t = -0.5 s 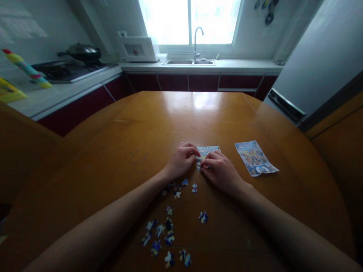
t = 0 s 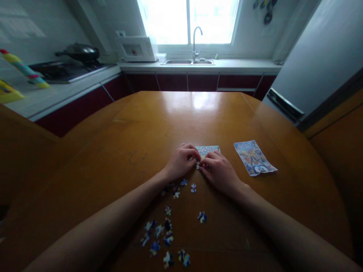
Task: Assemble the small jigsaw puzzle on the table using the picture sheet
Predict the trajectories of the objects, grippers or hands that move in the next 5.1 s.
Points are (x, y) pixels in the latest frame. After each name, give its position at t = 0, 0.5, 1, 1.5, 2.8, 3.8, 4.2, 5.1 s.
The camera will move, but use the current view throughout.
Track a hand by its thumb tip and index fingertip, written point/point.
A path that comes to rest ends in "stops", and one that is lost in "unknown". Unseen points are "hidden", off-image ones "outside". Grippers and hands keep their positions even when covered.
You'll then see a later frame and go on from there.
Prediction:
left hand: (196, 158)/(200, 161) (196, 157)/(200, 161) (196, 157)/(200, 160) (197, 157)/(200, 160) (194, 157)/(200, 161) (197, 155)/(203, 158) (200, 159)/(203, 156) (201, 161)/(203, 148)
right hand: (201, 167)/(201, 168) (202, 161)/(203, 166) (201, 162)/(201, 167) (200, 162)/(200, 167) (209, 162)/(202, 163) (215, 161)/(205, 162) (206, 168)/(198, 170) (217, 165)/(211, 151)

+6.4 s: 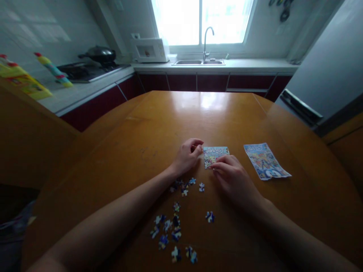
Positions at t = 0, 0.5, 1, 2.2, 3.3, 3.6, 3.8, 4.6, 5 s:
blue and white jigsaw piece: (168, 224) (168, 224) (168, 224) (212, 158) (211, 164) (208, 170) stops
left hand: (201, 146)/(204, 144) (200, 149)/(204, 145) (201, 149)/(205, 145) (210, 157)/(212, 156) (204, 148)/(207, 153) (200, 144)/(204, 148) stops
right hand: (218, 171)/(210, 170) (216, 175)/(208, 175) (192, 204)/(186, 206) (218, 165)/(216, 158) (218, 167)/(216, 170) (211, 171)/(209, 175) (212, 171)/(208, 177) (211, 170)/(207, 175) (216, 168)/(208, 171)

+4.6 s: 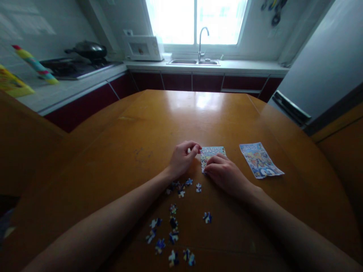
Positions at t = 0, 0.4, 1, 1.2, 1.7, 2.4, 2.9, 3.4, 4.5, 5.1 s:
left hand: (198, 146)/(201, 151) (198, 146)/(201, 151) (198, 146)/(201, 151) (198, 146)/(201, 151) (198, 146)/(201, 151) (210, 166)/(212, 158) (206, 159)/(207, 149) (209, 167)/(209, 150) (200, 148)/(202, 145) (196, 144)/(199, 143)
right hand: (208, 170)/(203, 176) (212, 168)/(204, 172) (210, 170)/(204, 174) (210, 170)/(204, 173) (229, 158)/(217, 161) (225, 164)/(216, 158) (227, 164)/(217, 159) (227, 164)/(217, 161) (185, 187)/(184, 188) (186, 188)/(185, 187)

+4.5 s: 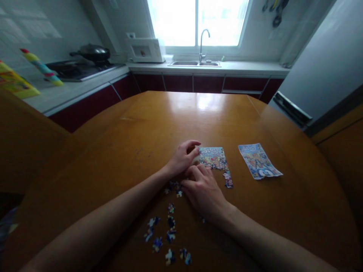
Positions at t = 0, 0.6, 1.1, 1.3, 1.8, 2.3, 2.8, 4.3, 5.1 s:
pink and blue jigsaw piece: (179, 187) (181, 187) (182, 189) (182, 192) (216, 164) (209, 170) stops
left hand: (199, 149)/(201, 145) (195, 145)/(198, 144) (192, 140)/(196, 143) (192, 141)/(196, 143) (204, 159)/(206, 154) (206, 166)/(207, 158) (206, 166)/(208, 158) (199, 162)/(207, 166) (200, 165)/(212, 170)
right hand: (183, 187)/(182, 188) (184, 188)/(183, 187) (188, 190)/(184, 189) (186, 190)/(184, 193) (217, 162)/(216, 164) (213, 168)/(210, 173) (211, 169)/(209, 174) (230, 156)/(220, 157) (230, 158)/(222, 160)

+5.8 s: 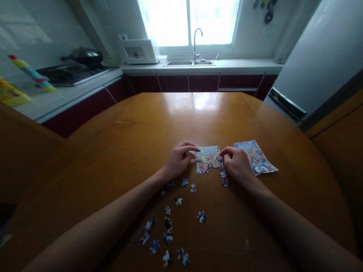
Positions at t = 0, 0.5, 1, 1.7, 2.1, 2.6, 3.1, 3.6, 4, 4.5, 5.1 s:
pale patterned jigsaw piece: (168, 210) (168, 210) hidden hidden hidden hidden hidden (193, 184) (205, 161) (205, 159) (210, 164)
left hand: (189, 155)/(200, 153) (186, 150)/(194, 149) (187, 151)/(194, 150) (187, 151)/(195, 150) (188, 151)/(195, 150) (188, 151)/(195, 150) (188, 152)/(195, 151) (188, 151)/(196, 151) (206, 166)/(204, 160) (203, 162)/(205, 158) (204, 166)/(206, 166)
right hand: (226, 155)/(219, 157) (177, 213)/(172, 211) (179, 216)/(180, 214) (183, 217)/(182, 214) (183, 216)/(183, 209) (184, 216)/(183, 213) (188, 213)/(187, 211) (199, 185)/(196, 182) (205, 164)/(205, 158) (204, 162)/(207, 159) (211, 162)/(211, 163)

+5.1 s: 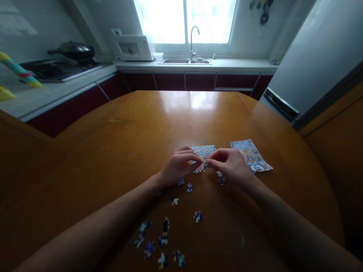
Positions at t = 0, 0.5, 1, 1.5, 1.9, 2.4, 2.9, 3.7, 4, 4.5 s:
left hand: (201, 165)/(203, 166) (199, 169)/(205, 173) (200, 168)/(204, 174) (198, 168)/(203, 174) (197, 167)/(203, 173) (196, 167)/(208, 172) stops
right hand: (207, 161)/(208, 163) (211, 166)/(208, 169) (210, 166)/(207, 169) (209, 166)/(207, 169) (211, 163)/(210, 166) (213, 164)/(212, 166) (213, 160)/(211, 163) (224, 158)/(219, 162) stops

